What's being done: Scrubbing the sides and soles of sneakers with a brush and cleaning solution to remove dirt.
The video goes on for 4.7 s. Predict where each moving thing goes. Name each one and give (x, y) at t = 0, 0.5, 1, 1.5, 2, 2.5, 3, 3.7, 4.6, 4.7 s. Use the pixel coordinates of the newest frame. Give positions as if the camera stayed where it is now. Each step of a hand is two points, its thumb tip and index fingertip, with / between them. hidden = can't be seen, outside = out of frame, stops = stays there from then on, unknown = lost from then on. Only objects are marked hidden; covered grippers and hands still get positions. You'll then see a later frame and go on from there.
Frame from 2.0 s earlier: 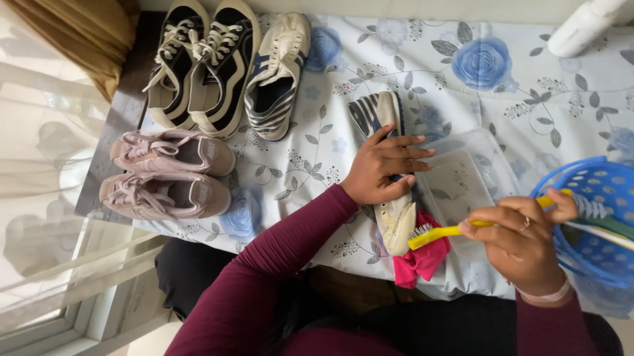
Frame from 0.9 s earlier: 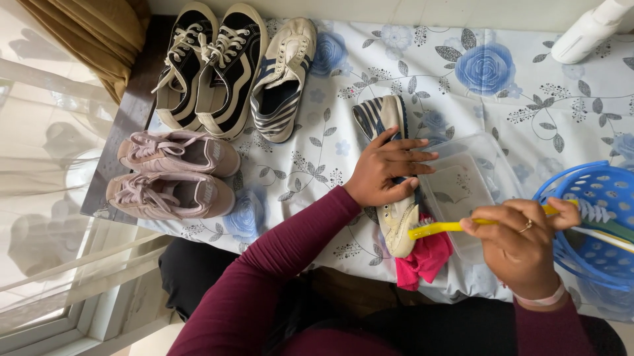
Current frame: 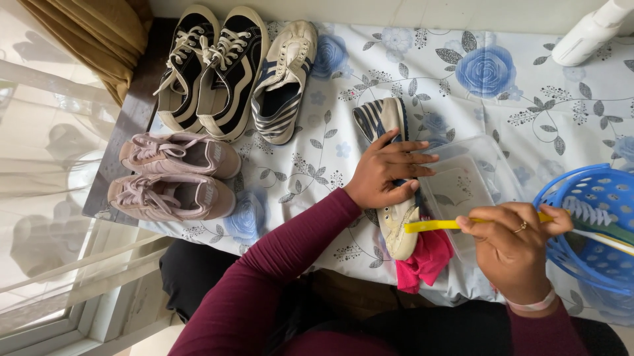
yellow long-handled brush: (483, 222) (479, 227) (474, 232) (472, 233) (481, 229) (488, 223) (487, 219) (485, 217) (486, 226) (486, 229)
right hand: (475, 211)/(460, 233) (468, 223)/(461, 240) (461, 226)/(448, 243) (464, 226)/(448, 245) (464, 225)/(449, 237) (481, 212)/(464, 238) (482, 213)/(462, 228) (478, 210)/(460, 229) (467, 226)/(464, 239) (472, 227)/(461, 237)

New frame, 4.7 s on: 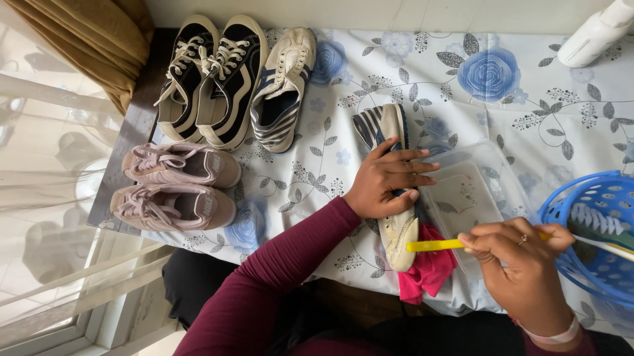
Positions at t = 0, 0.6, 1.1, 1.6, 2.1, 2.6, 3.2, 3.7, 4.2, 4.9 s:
yellow long-handled brush: (487, 242) (492, 229) (524, 222) (505, 235) stops
pink cloth: (428, 268) (428, 268) (428, 268) (428, 268) (426, 265) (413, 253) (411, 256) (419, 255) (408, 252) (420, 262)
right hand: (475, 238)/(463, 248) (476, 221)/(471, 234) (504, 212)/(496, 227) (475, 235)/(472, 229) (446, 282)/(430, 292) (415, 240)/(413, 222) (430, 257)/(405, 240) (436, 240)/(425, 225) (391, 264)/(405, 220) (461, 296)/(412, 281)

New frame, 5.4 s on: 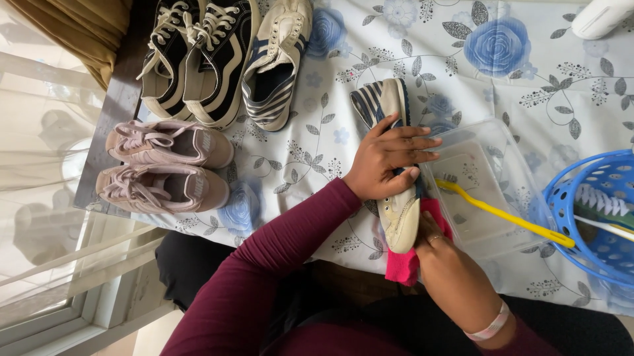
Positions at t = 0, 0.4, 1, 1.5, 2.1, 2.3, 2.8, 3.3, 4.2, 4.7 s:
yellow long-handled brush: (505, 216) (505, 216) (501, 216) (488, 209) (486, 213) (487, 215) (500, 201) (475, 238) (489, 214) (483, 202)
right hand: (427, 254)/(406, 224) (451, 241)/(442, 206) (508, 226)/(485, 195) (492, 231)/(482, 189) (489, 226)/(478, 193) (485, 226)/(478, 192) (504, 224)/(503, 180) (476, 243)/(457, 226) (494, 204)/(461, 209) (493, 192)/(452, 206)

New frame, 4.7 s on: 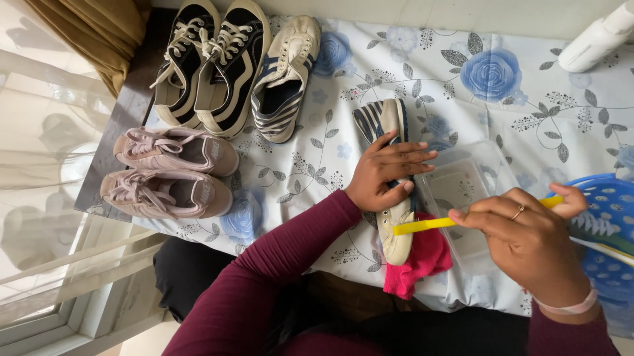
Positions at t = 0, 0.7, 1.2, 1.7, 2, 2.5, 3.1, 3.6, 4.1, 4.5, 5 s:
yellow long-handled brush: (480, 216) (470, 207) (472, 204) (478, 201) (480, 202) (479, 209) (465, 223) (473, 219) (480, 211) stops
right hand: (490, 206)/(452, 219) (489, 193)/(445, 216) (488, 190)/(448, 211) (496, 188)/(454, 205) (491, 192)/(456, 205) (498, 199)/(458, 220) (478, 211)/(450, 236) (483, 208)/(445, 225) (480, 202)/(451, 214) (485, 210)/(454, 221) (484, 206)/(456, 217)

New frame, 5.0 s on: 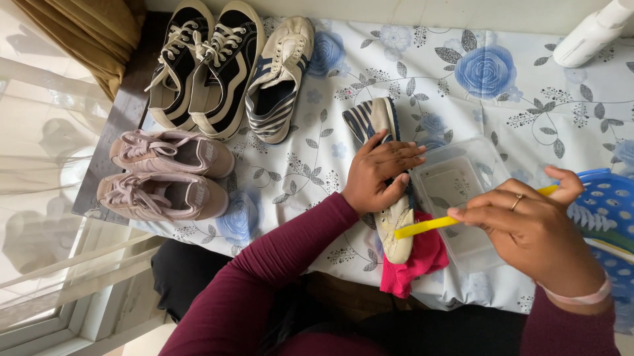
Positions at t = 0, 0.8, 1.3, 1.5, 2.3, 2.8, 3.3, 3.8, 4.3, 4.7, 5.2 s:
yellow long-handled brush: (477, 213) (473, 214) (474, 212) (481, 206) (478, 213) (472, 212) (474, 214) (470, 224) (477, 228) (487, 224) (494, 228)
right hand: (479, 205)/(451, 216) (479, 205)/(448, 217) (477, 205)/(445, 214) (484, 198)/(453, 207) (481, 204)/(449, 216) (470, 208)/(443, 214) (478, 208)/(451, 222) (469, 228)/(440, 218) (479, 233)/(443, 237) (484, 230)/(450, 231) (477, 233)/(451, 230)

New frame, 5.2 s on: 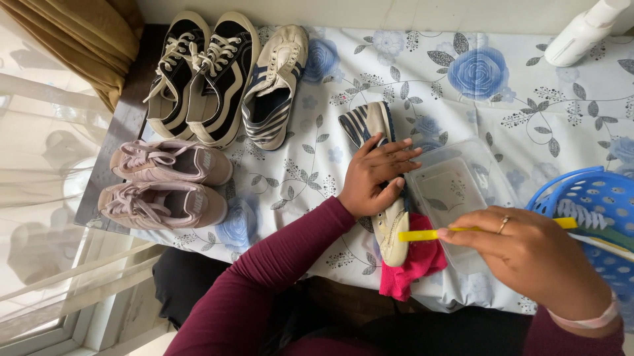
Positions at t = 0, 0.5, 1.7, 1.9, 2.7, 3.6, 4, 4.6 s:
yellow long-handled brush: (488, 230) (464, 237) (467, 224) (471, 210) (441, 200) (455, 197) (448, 204) (455, 205)
right hand: (472, 235)/(446, 233) (445, 242)/(423, 243) (444, 235)/(423, 234) (451, 223)/(426, 230) (429, 235)/(406, 232) (435, 218)/(423, 216) (424, 220)/(414, 222) (437, 211)/(420, 218)

